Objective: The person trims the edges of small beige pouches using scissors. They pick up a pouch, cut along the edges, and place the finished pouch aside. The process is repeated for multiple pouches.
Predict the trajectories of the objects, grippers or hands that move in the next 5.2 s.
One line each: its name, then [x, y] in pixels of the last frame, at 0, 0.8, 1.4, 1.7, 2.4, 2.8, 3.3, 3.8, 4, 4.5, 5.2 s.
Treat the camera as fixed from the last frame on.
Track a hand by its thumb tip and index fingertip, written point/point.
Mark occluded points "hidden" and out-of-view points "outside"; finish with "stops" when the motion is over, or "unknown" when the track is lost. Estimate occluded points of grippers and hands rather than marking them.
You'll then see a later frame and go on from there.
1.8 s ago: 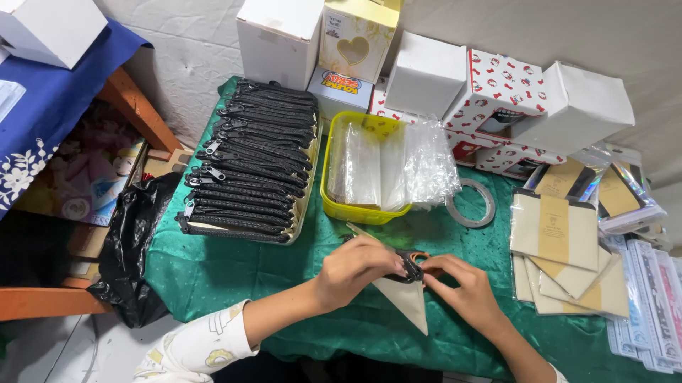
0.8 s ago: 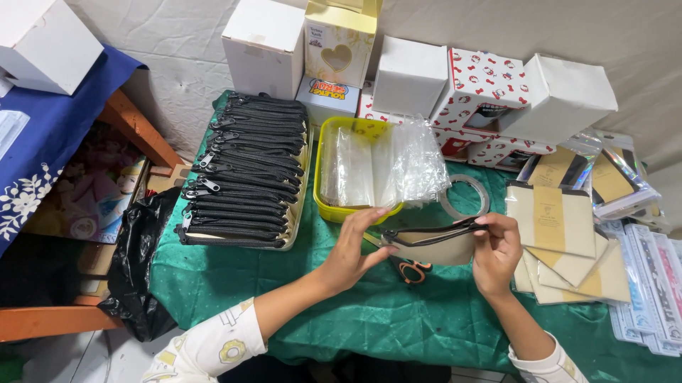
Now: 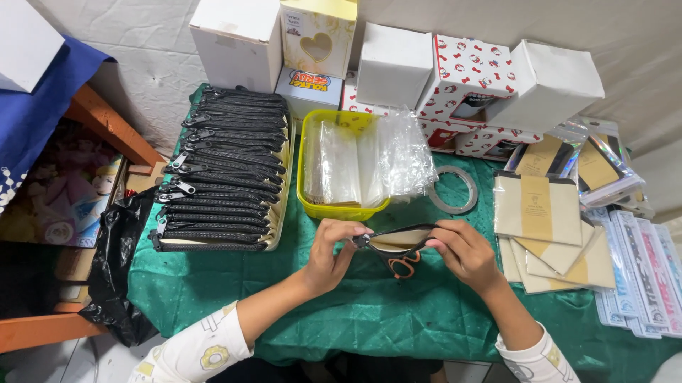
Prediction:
beige zipper pouch: [399, 240] [399, 239] [406, 231] [402, 231] [398, 240] [408, 272] [406, 279] [401, 276] stops
left hand: [357, 237]/[362, 229] [369, 268]/[370, 257] [391, 272]/[394, 263] [388, 268]/[392, 263] [388, 288]/[383, 287] [397, 261]/[395, 219] [392, 265]/[389, 247] [388, 259]/[387, 239] [389, 260]/[389, 242] [388, 261]/[388, 244] [384, 256]/[385, 242]
right hand: [427, 242]/[430, 238] [435, 235]/[437, 229] [389, 279]/[409, 269] [401, 273]/[408, 266] [450, 218]/[442, 218] [436, 222]/[415, 232] [422, 214]/[401, 212] [316, 151]/[302, 154] [313, 158]/[307, 158] [335, 159]/[345, 162] [336, 141]/[348, 129]

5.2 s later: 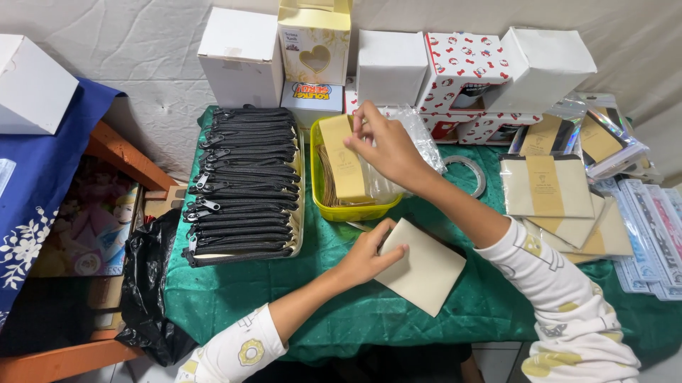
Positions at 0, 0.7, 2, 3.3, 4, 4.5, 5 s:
beige zipper pouch: [420, 267] [408, 249] [406, 235] [418, 246] [436, 232] [444, 218] [442, 221]
kraft paper label band: [343, 157] [430, 238] [407, 234] [420, 244] [438, 232] [449, 211] [441, 222]
clear plastic sleeve: hidden hidden hidden [357, 166] [368, 138] [456, 272] [414, 269]
left hand: [402, 247]/[402, 234] [384, 245]/[383, 233] [388, 228]/[381, 229] [327, 179]/[331, 144] [340, 162]/[348, 139] [423, 270]/[487, 226] [427, 240]/[400, 178]
right hand: [345, 143]/[355, 131] [431, 239]/[432, 224] [410, 258]/[410, 241] [419, 237]/[421, 215] [440, 222]/[442, 203] [454, 227]/[450, 210] [443, 218]/[451, 196]

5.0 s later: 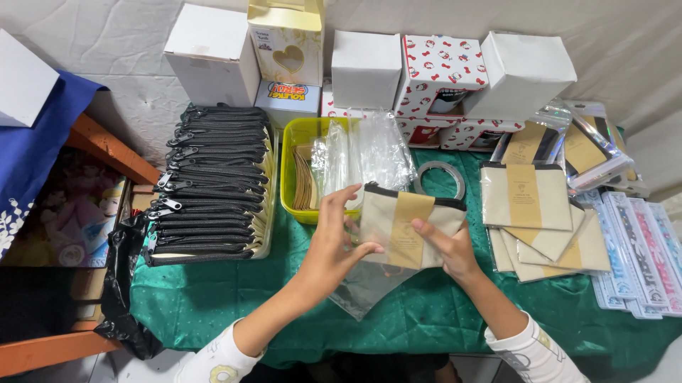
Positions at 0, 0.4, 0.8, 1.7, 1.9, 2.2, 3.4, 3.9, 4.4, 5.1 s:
beige zipper pouch: [411, 229] [438, 212] [437, 212] [423, 249] [425, 253] [427, 254] [397, 284] [404, 248] [389, 245] [372, 232]
kraft paper label band: [410, 230] [438, 214] [437, 215] [424, 248] [428, 252] [429, 253] [401, 281] [405, 249] [391, 247] [375, 231]
clear plastic sleeve: [368, 279] [377, 272] [355, 289] [345, 292] [343, 298] [349, 296] [350, 319] [347, 251] [366, 246] [352, 236]
left hand: [385, 249]/[358, 185] [367, 229]/[373, 224] [374, 262]/[365, 252] [363, 239]/[366, 228] [364, 242]/[371, 234] [368, 243]/[374, 237] [381, 249]/[386, 244] [377, 242]/[393, 234] [381, 257]/[394, 243] [321, 245]/[330, 230]
right hand: [411, 226]/[422, 204] [441, 203]/[454, 183] [442, 203]/[455, 183] [432, 241]/[442, 225] [436, 244]/[440, 229] [431, 252]/[430, 243] [397, 267]/[405, 258] [407, 241]/[409, 231] [392, 242]/[398, 235] [397, 233]/[426, 210]

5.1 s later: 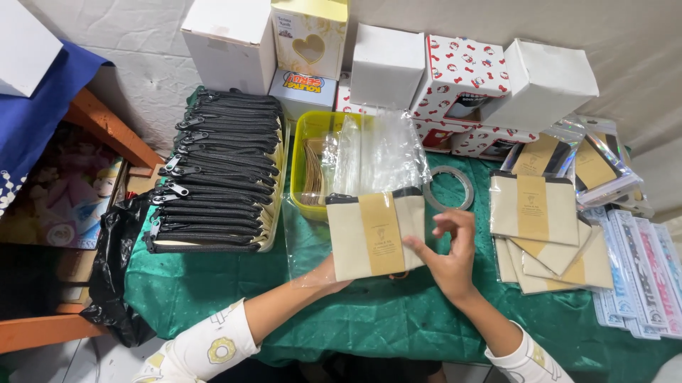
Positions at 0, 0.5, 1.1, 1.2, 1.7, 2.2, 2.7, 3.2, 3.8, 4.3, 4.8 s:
beige zipper pouch: [378, 234] [367, 236] [371, 243] [372, 252] [399, 269] [370, 274] [372, 275] [375, 261] [400, 248] stops
kraft paper label band: [382, 234] [373, 234] [375, 240] [375, 249] [399, 270] [373, 273] [376, 274] [378, 265] [398, 254] [395, 253] [392, 252]
clear plastic sleeve: [357, 237] [348, 243] [354, 253] [361, 262] [397, 266] [372, 270] [374, 271] [376, 257] [400, 245] [393, 239] [397, 243]
left hand: [325, 244]/[335, 229] [366, 246]/[372, 224] [385, 264]/[384, 233] [385, 265]/[384, 234] [383, 240]/[393, 216] [375, 232]/[386, 217] [377, 230]/[385, 221] [364, 225]/[374, 210] [365, 242]/[363, 225] [381, 253]/[381, 224] [373, 240]/[370, 234]
right hand: [407, 239]/[438, 216] [397, 254]/[401, 247] [404, 246]/[410, 241] [404, 245]/[407, 239] [429, 232]/[434, 226] [403, 259]/[408, 259] [408, 247]/[409, 263] [418, 248]/[425, 242] [443, 252]/[433, 254] [419, 253]/[433, 243] [420, 256]/[433, 247]

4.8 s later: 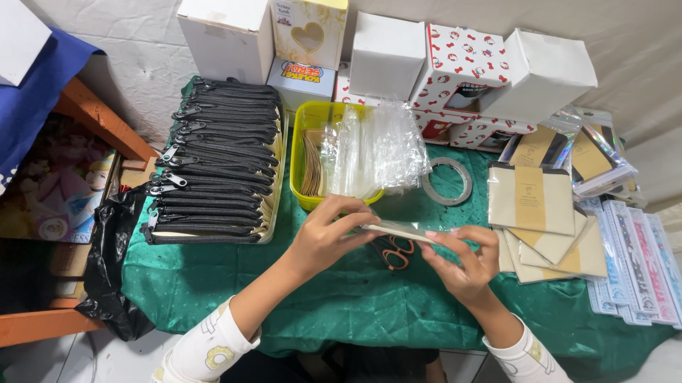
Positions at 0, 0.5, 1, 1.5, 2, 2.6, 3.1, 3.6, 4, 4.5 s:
beige zipper pouch: [401, 232] [393, 242] [396, 247] [395, 247] [397, 245] [399, 244] [400, 236] [415, 231] [423, 224] [516, 178]
kraft paper label band: [395, 238] [392, 237] [402, 246] [403, 243] [403, 241] [408, 237] [413, 227] [427, 219] [439, 215] [519, 177]
clear plastic sleeve: [401, 230] [393, 242] [396, 247] [395, 247] [397, 245] [399, 244] [400, 236] [415, 231] [423, 224] [516, 178]
left hand: [377, 226]/[375, 220] [382, 241]/[354, 234] [389, 257]/[387, 250] [388, 253]/[395, 248] [390, 263]/[392, 260] [387, 254]/[383, 252] [382, 244]/[383, 237] [380, 233]/[382, 232] [388, 238]/[393, 220] [401, 260]/[400, 236]
right hand: [423, 242]/[436, 233] [414, 256]/[438, 267] [402, 266]/[429, 258] [405, 263]/[408, 258] [397, 266]/[407, 251] [408, 260]/[431, 267] [416, 248]/[422, 247] [430, 235]/[447, 243] [440, 225]/[454, 230] [572, 176]/[612, 184]

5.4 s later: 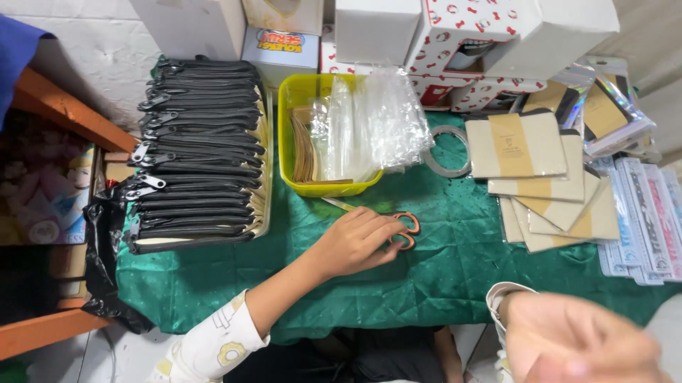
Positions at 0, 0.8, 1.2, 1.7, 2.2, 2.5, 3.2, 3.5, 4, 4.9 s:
beige zipper pouch: hidden [197, 165] [402, 214] [414, 198] [395, 219] [379, 228] [407, 203] [413, 206] [391, 212] [387, 280]
left hand: [402, 241]/[403, 230] [399, 234]/[396, 222] [350, 180]/[409, 203] [383, 223]/[397, 188] [387, 227]/[389, 209] [386, 230]/[386, 210] [367, 217]/[363, 221] [365, 209]/[373, 190] [379, 220]/[375, 198] [375, 220]/[385, 224]
right hand: [583, 372]/outside [256, 169]/[256, 162] [464, 197]/[461, 192] [401, 247]/[383, 236] [419, 222]/[409, 198] [419, 229]/[366, 216] [474, 189]/[463, 187] [468, 220]/[453, 210] [409, 217]/[409, 220] [425, 184]/[443, 157]

